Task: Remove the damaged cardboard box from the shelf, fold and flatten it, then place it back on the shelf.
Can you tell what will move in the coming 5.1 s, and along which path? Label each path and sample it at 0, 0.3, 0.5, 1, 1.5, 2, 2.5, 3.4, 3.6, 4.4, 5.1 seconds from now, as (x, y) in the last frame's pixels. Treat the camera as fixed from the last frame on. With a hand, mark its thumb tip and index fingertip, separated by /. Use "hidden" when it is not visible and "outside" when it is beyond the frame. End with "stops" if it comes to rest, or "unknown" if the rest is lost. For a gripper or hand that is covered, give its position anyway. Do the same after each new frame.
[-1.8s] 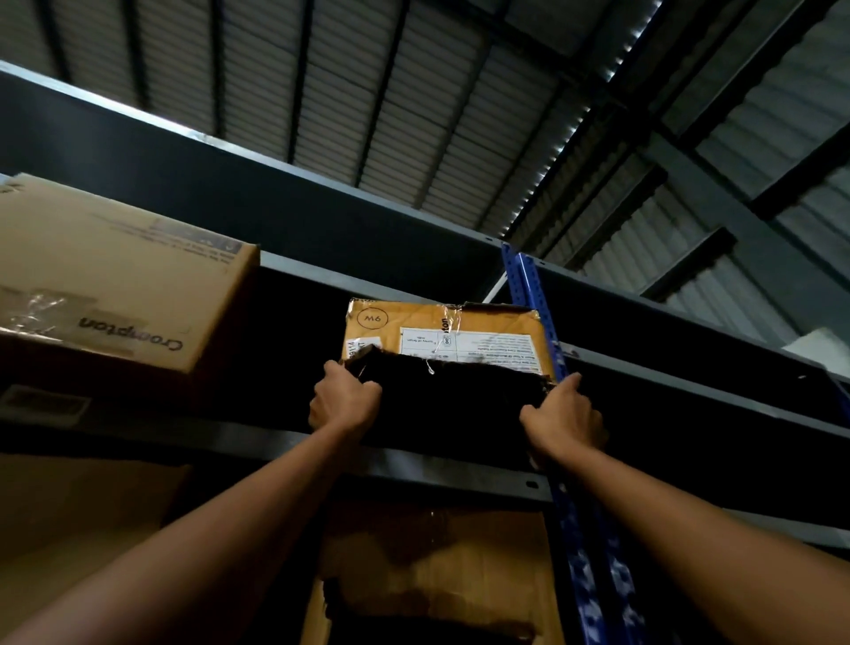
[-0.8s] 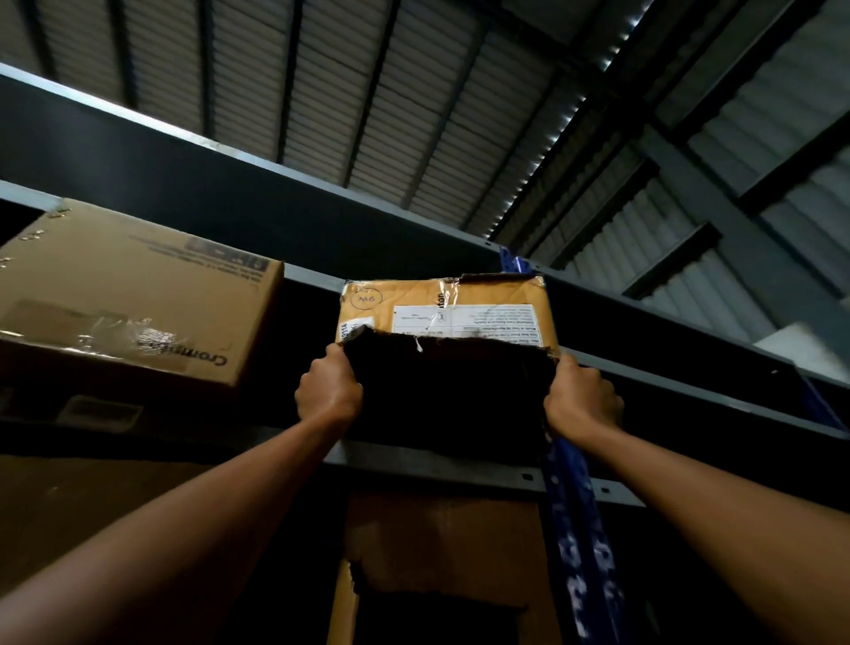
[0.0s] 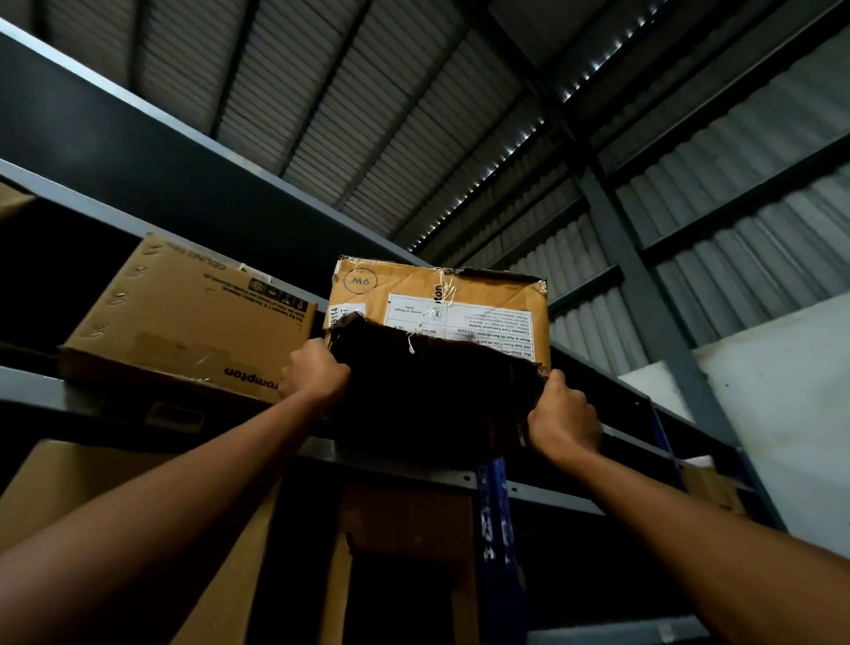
torn cardboard box with white label: (438, 356) (448, 331) (441, 289) (459, 174) hidden hidden hidden hidden hidden hidden hidden
left hand: (336, 366)/(332, 363) (314, 331)/(309, 322) (289, 300)/(286, 282) (259, 225)/(256, 219) outside unknown
right hand: (546, 403)/(550, 391) (589, 396)/(593, 379) (623, 346)/(628, 329) outside unknown

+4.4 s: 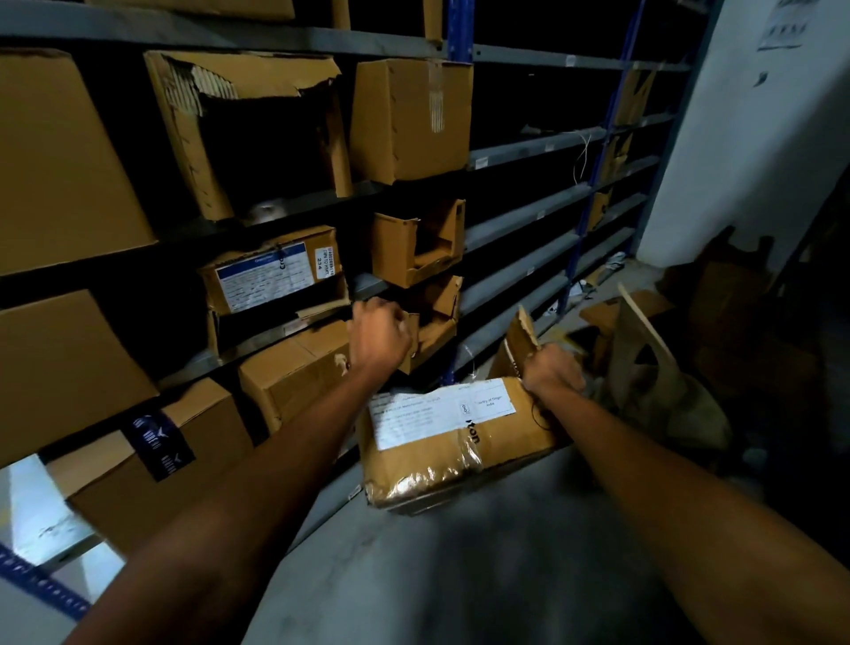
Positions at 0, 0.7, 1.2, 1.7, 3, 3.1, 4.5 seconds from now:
torn cardboard box with white label: (458, 426) (486, 375) (530, 243) (578, 50) outside outside outside
left hand: (400, 322)/(401, 317) (410, 326)/(405, 336) (431, 169)/(426, 179) outside outside outside outside
right hand: (530, 357)/(537, 362) (581, 320)/(588, 330) (672, 179)/(663, 175) outside outside outside outside

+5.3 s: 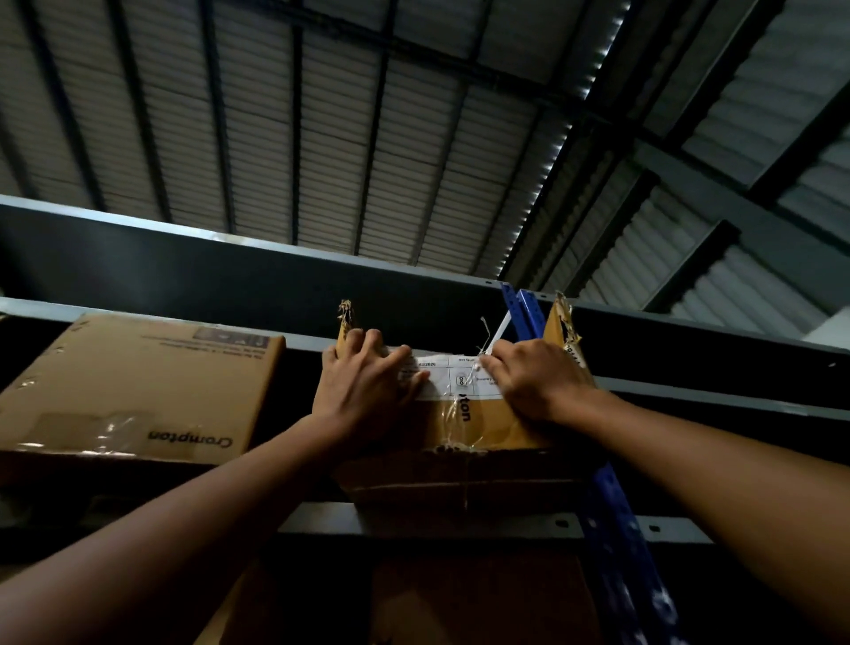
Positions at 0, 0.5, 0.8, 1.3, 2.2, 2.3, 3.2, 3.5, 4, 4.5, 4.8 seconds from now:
torn cardboard box with white label: (454, 412) (462, 450) (465, 453) (467, 462) (468, 465) (466, 464) (466, 464) (469, 463) (464, 454) stops
left hand: (422, 374)/(407, 351) (437, 415)/(423, 396) (448, 426)/(432, 404) (459, 446)/(438, 423) (451, 438)/(431, 426) (447, 439)/(429, 425) (447, 440)/(430, 413) (451, 448)/(435, 411) (420, 449)/(411, 401) (367, 421)/(368, 364) (291, 430)/(304, 368)
right hand: (480, 352)/(497, 372) (487, 402)/(499, 416) (492, 417)/(500, 430) (494, 433)/(498, 443) (495, 430)/(505, 448) (492, 431)/(504, 450) (496, 448)/(498, 424) (498, 461)/(504, 427) (480, 454)/(476, 401) (461, 426)/(451, 353) (407, 421)/(408, 351)

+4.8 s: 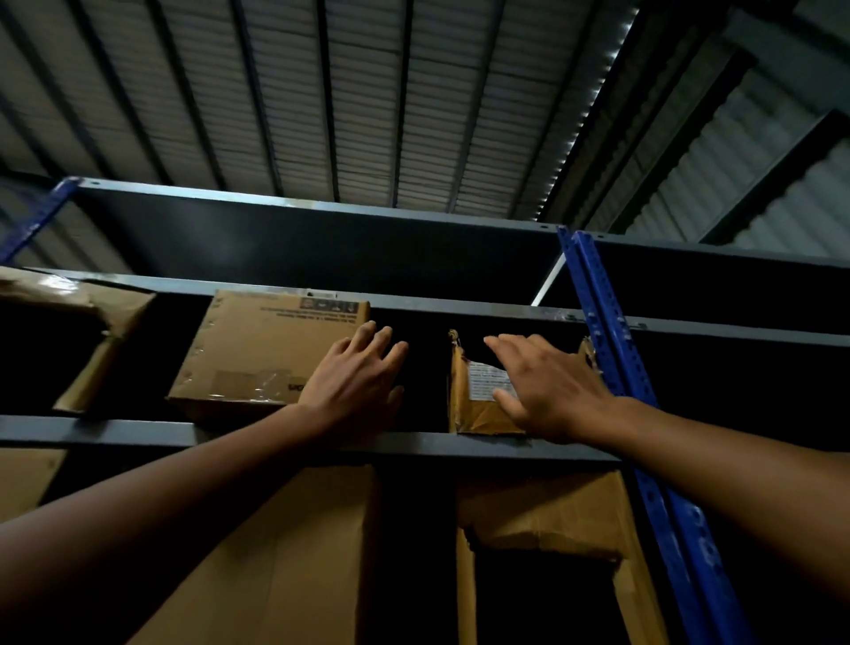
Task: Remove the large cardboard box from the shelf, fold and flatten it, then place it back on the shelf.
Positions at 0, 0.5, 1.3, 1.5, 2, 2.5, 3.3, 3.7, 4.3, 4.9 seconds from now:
large Crompton ceiling fan box: (272, 352) (272, 352) (305, 347) (308, 348) (292, 342) (208, 309) outside outside hidden hidden
left hand: (398, 387)/(401, 338) (256, 370)/(259, 318) (198, 345)/(181, 353) (205, 339)/(207, 363) (192, 331)/(199, 352) (17, 300)/(94, 333) outside outside unknown
right hand: (488, 383)/(484, 326) (354, 381)/(363, 322) (332, 365)/(381, 339) (331, 362)/(378, 364) (308, 350)/(327, 367) (155, 307)/(207, 340) outside unknown

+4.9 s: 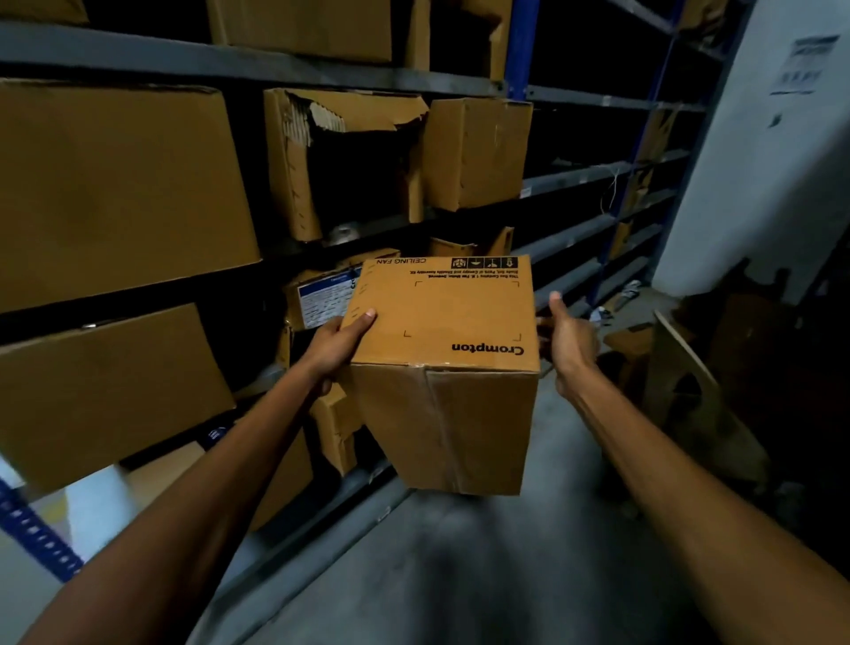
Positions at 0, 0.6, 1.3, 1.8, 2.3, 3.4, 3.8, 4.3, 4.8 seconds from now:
large Crompton ceiling fan box: (445, 366) (458, 415) (481, 439) (500, 448) (536, 460) (464, 475) (481, 492) (501, 473) (520, 467)
left hand: (376, 307)/(360, 319) (406, 317)/(403, 342) (482, 343)/(464, 348) (447, 320)/(457, 360) (459, 373)/(431, 399) (445, 380)/(428, 420) (472, 391)/(464, 426) (449, 355)/(450, 379) (495, 408)/(442, 358)
right hand: (552, 298)/(530, 325) (551, 314)/(530, 318) (527, 329)/(513, 350) (505, 345)/(510, 382) (463, 361)/(474, 382) (499, 379)/(534, 398) (483, 393)/(510, 393) (474, 373)/(500, 378) (430, 347)/(448, 357)

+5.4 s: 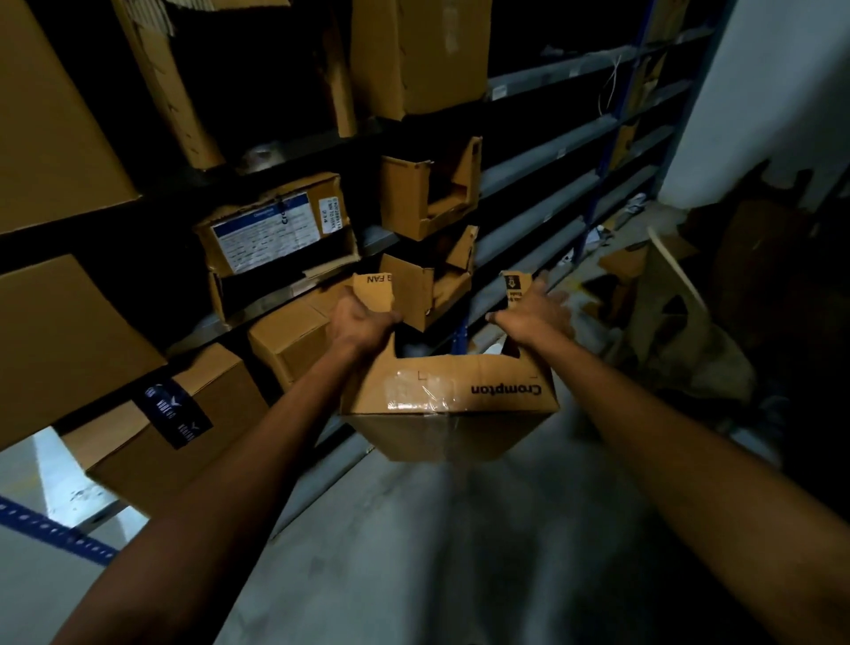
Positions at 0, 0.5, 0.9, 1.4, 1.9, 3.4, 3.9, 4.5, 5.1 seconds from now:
large Crompton ceiling fan box: (449, 372) (486, 358) (484, 292) outside hidden hidden hidden outside outside
left hand: (400, 317)/(372, 300) (439, 287)/(400, 267) (420, 196)/(360, 153) outside unknown
right hand: (487, 315)/(539, 276) (555, 302)/(571, 283) (595, 223)/(643, 183) outside unknown

